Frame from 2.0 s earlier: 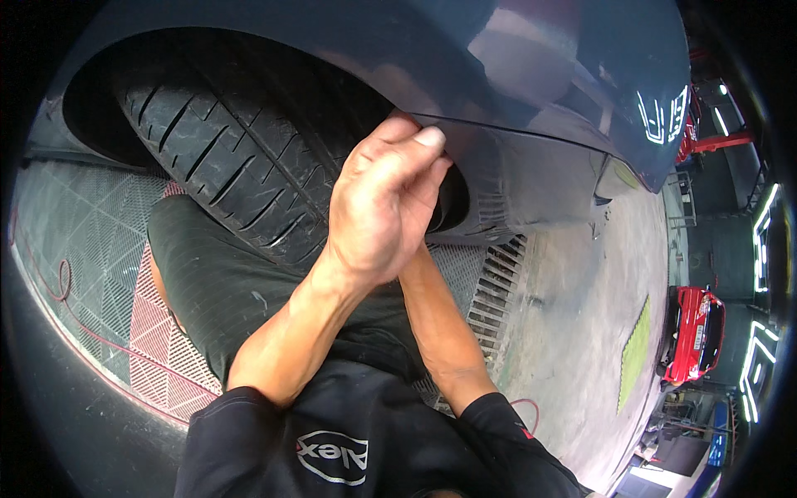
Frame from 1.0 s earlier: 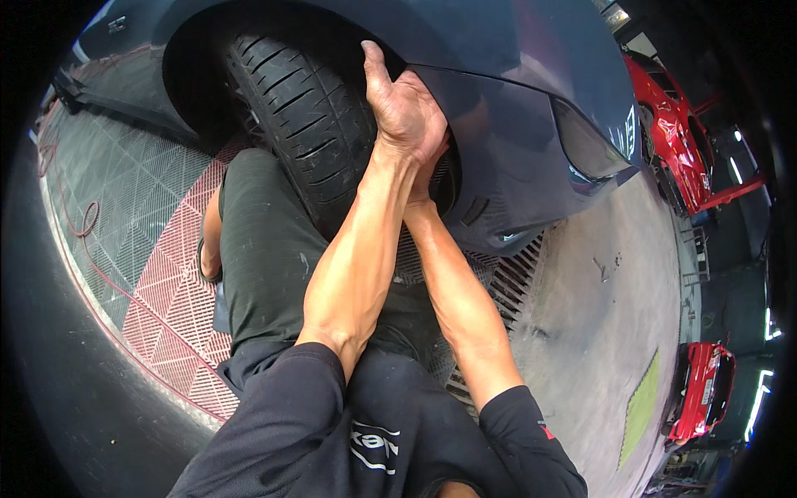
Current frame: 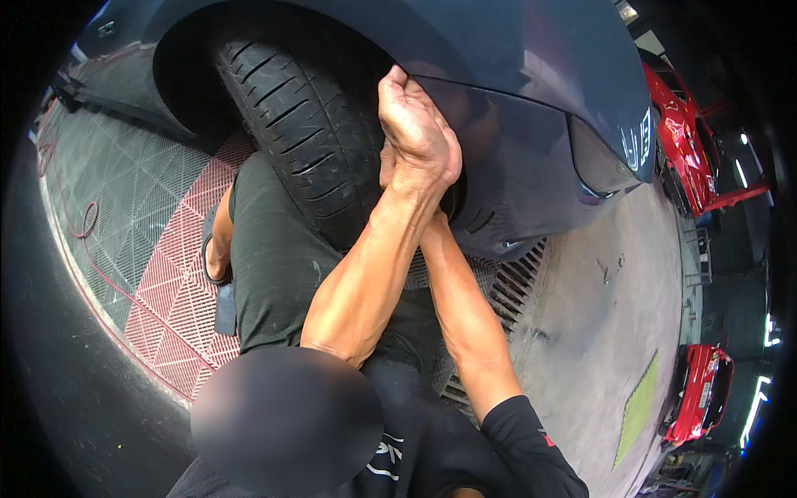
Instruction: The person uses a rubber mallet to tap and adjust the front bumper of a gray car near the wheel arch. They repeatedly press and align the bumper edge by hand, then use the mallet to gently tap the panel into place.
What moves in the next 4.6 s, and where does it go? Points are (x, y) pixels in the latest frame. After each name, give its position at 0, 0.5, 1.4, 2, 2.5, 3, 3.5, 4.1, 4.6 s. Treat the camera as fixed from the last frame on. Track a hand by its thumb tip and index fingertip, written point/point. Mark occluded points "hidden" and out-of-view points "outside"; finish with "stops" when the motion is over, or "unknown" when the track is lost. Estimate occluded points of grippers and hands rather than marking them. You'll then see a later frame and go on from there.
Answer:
left hand: (383, 67)/(419, 42) (384, 63)/(409, 55) (385, 70)/(435, 56) (400, 58)/(424, 59) (391, 59)/(414, 56) (395, 67)/(428, 71) (380, 94)/(417, 90) (415, 93)/(419, 89) (396, 81)/(397, 85)
right hand: (377, 147)/(396, 114) (389, 138)/(395, 123) (396, 140)/(420, 107) (390, 159)/(425, 109) (354, 153)/(373, 127) (342, 170)/(401, 126) (349, 168)/(427, 127) (394, 161)/(433, 136) (400, 126)/(478, 109)

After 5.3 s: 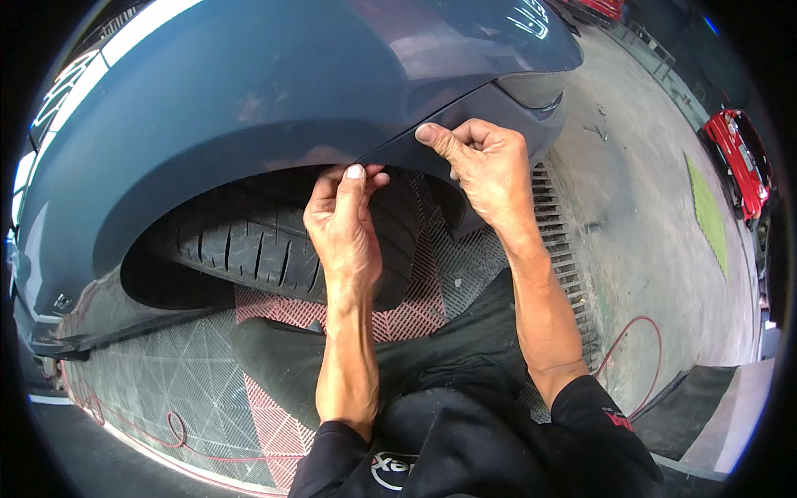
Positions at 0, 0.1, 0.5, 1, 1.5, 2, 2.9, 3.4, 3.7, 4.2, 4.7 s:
left hand: (353, 168)/(360, 165) (354, 169)/(359, 166) (367, 182)/(363, 166) (347, 183)/(346, 158) (285, 186)/(295, 163) (277, 210)/(285, 186) (86, 228)/(119, 234) (144, 34)/(172, 33) (149, 48)/(175, 49) (199, 15)/(209, 42) (194, 20)/(192, 52)
right hand: (421, 133)/(445, 158) (419, 132)/(440, 161) (422, 130)/(437, 154) (431, 115)/(438, 153) (385, 149)/(376, 186) (400, 207)/(389, 218) (436, 430)/(420, 417) (421, 444)/(404, 431) (394, 372)/(381, 355) (333, 224)/(322, 214) (370, 192)/(355, 172)

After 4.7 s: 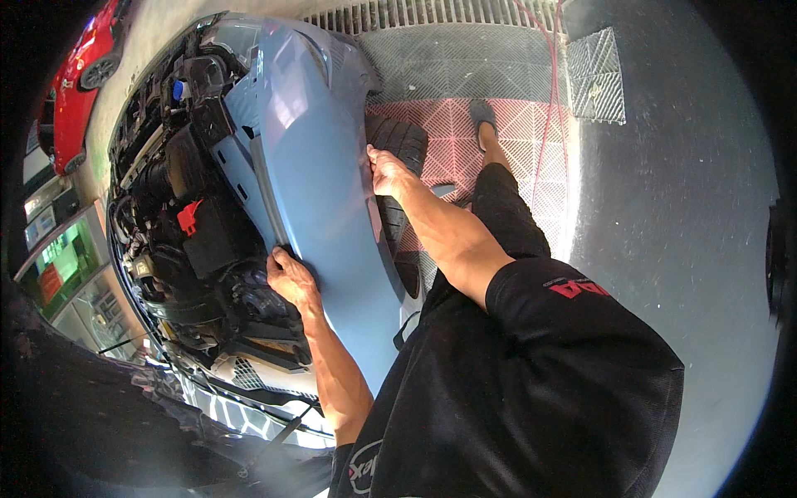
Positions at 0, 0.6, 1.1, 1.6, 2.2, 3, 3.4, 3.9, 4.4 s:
left hand: (274, 249)/(284, 253) (272, 255)/(284, 261) (272, 253)/(276, 254) (270, 254)/(279, 255) (269, 253)/(282, 259) (266, 260)/(266, 261) (381, 218)/(375, 216) (373, 193)/(367, 182) (373, 215)/(355, 195)
right hand: (367, 143)/(355, 151) (365, 146)/(356, 153) (363, 146)/(352, 153) (361, 148)/(352, 158) (363, 129)/(354, 138) (360, 127)/(355, 142) (358, 121)/(363, 143) (358, 124)/(362, 145) (362, 135)/(364, 140)

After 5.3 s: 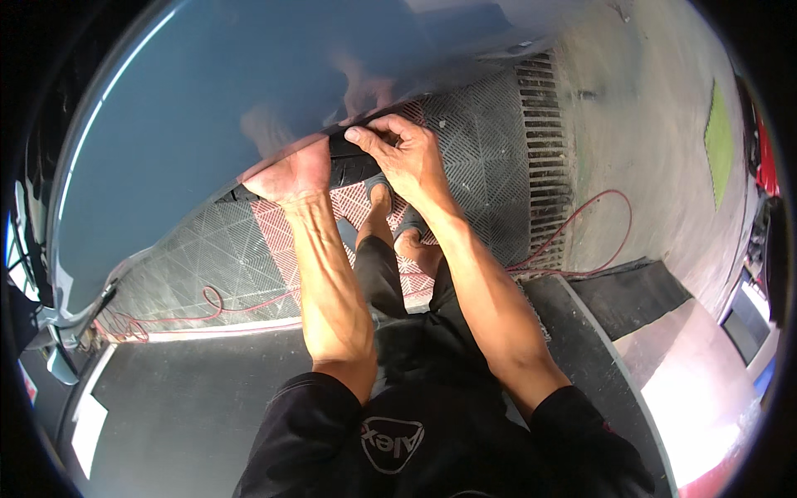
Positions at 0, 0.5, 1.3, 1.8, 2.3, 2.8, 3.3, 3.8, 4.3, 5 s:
left hand: (232, 135)/(256, 87) (218, 145)/(219, 108) (211, 126)/(202, 98) (214, 133)/(207, 113) (229, 144)/(224, 131) (219, 138)/(216, 116) (206, 130)/(191, 85) (206, 124)/(191, 78) (203, 135)/(191, 89) (211, 122)/(204, 74)
right hand: (352, 135)/(361, 131) (353, 123)/(376, 122) (340, 107)/(366, 98) (366, 112)/(393, 101) (488, 160)/(494, 157) (498, 194)/(515, 179) (379, 137)/(412, 126) (337, 112)/(381, 91) (339, 112)/(366, 88) (345, 119)/(370, 99)

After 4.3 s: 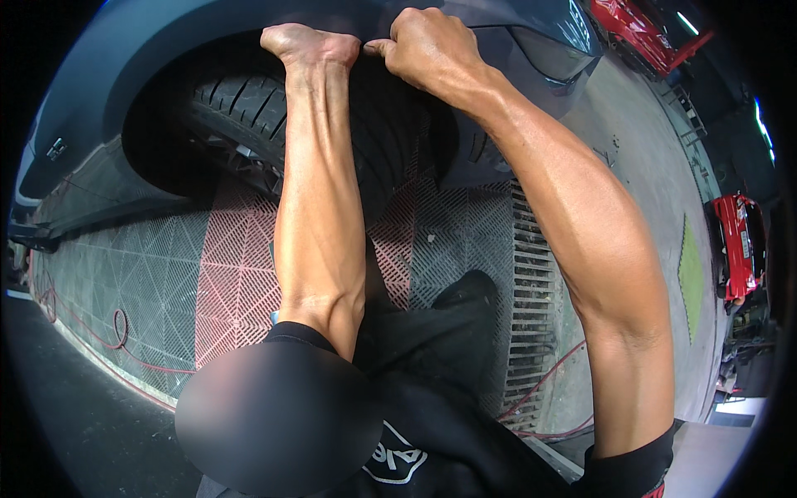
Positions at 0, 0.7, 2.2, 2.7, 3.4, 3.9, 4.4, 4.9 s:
left hand: (267, 1)/outside outside (239, 35)/(260, 23) (251, 96)/(267, 88) (499, 174)/(502, 197) (585, 146)/(585, 158) (589, 43)/(590, 47) (570, 40)/(575, 43)
right hand: (377, 42)/(407, 44) (383, 36)/(409, 44) (450, 308)/(467, 306) (477, 333)/(482, 332) (669, 333)/(655, 345) (701, 197)/(693, 208) (672, 193)/(671, 198) (636, 58)/(634, 63)

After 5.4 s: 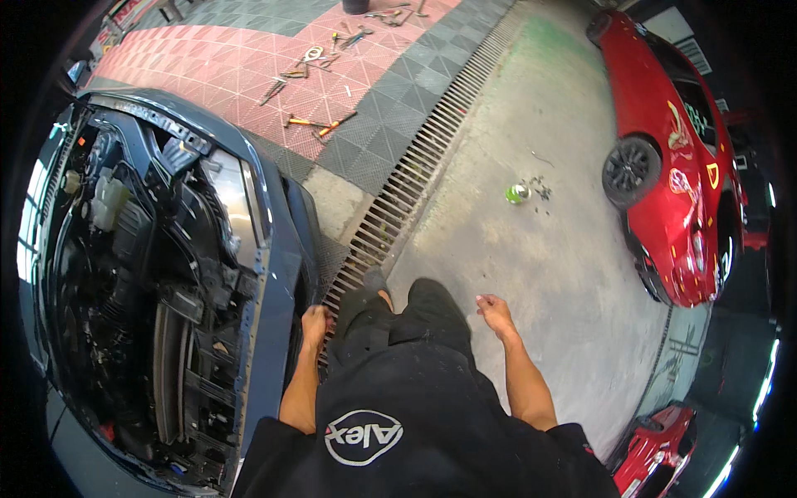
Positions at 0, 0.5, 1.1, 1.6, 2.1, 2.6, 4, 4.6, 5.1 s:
hammer with orange and black handle: (335, 124) (335, 124) (332, 131) (338, 111) (352, 75) (386, 335) outside outside outside
left hand: (323, 314)/(326, 316) (368, 170)/(368, 171) (424, 114)/(416, 104) (420, 106)/(412, 100) (404, 140)/(374, 134) (443, 332)/(424, 349) outside outside outside
right hand: (477, 295)/(477, 297) (410, 150)/(413, 155) (348, 125)/(357, 127) (358, 108)/(365, 107) (371, 72)/(369, 68) (316, 285)/(334, 280) (266, 467)/(273, 464) (232, 492)/(239, 488) outside/(219, 497)

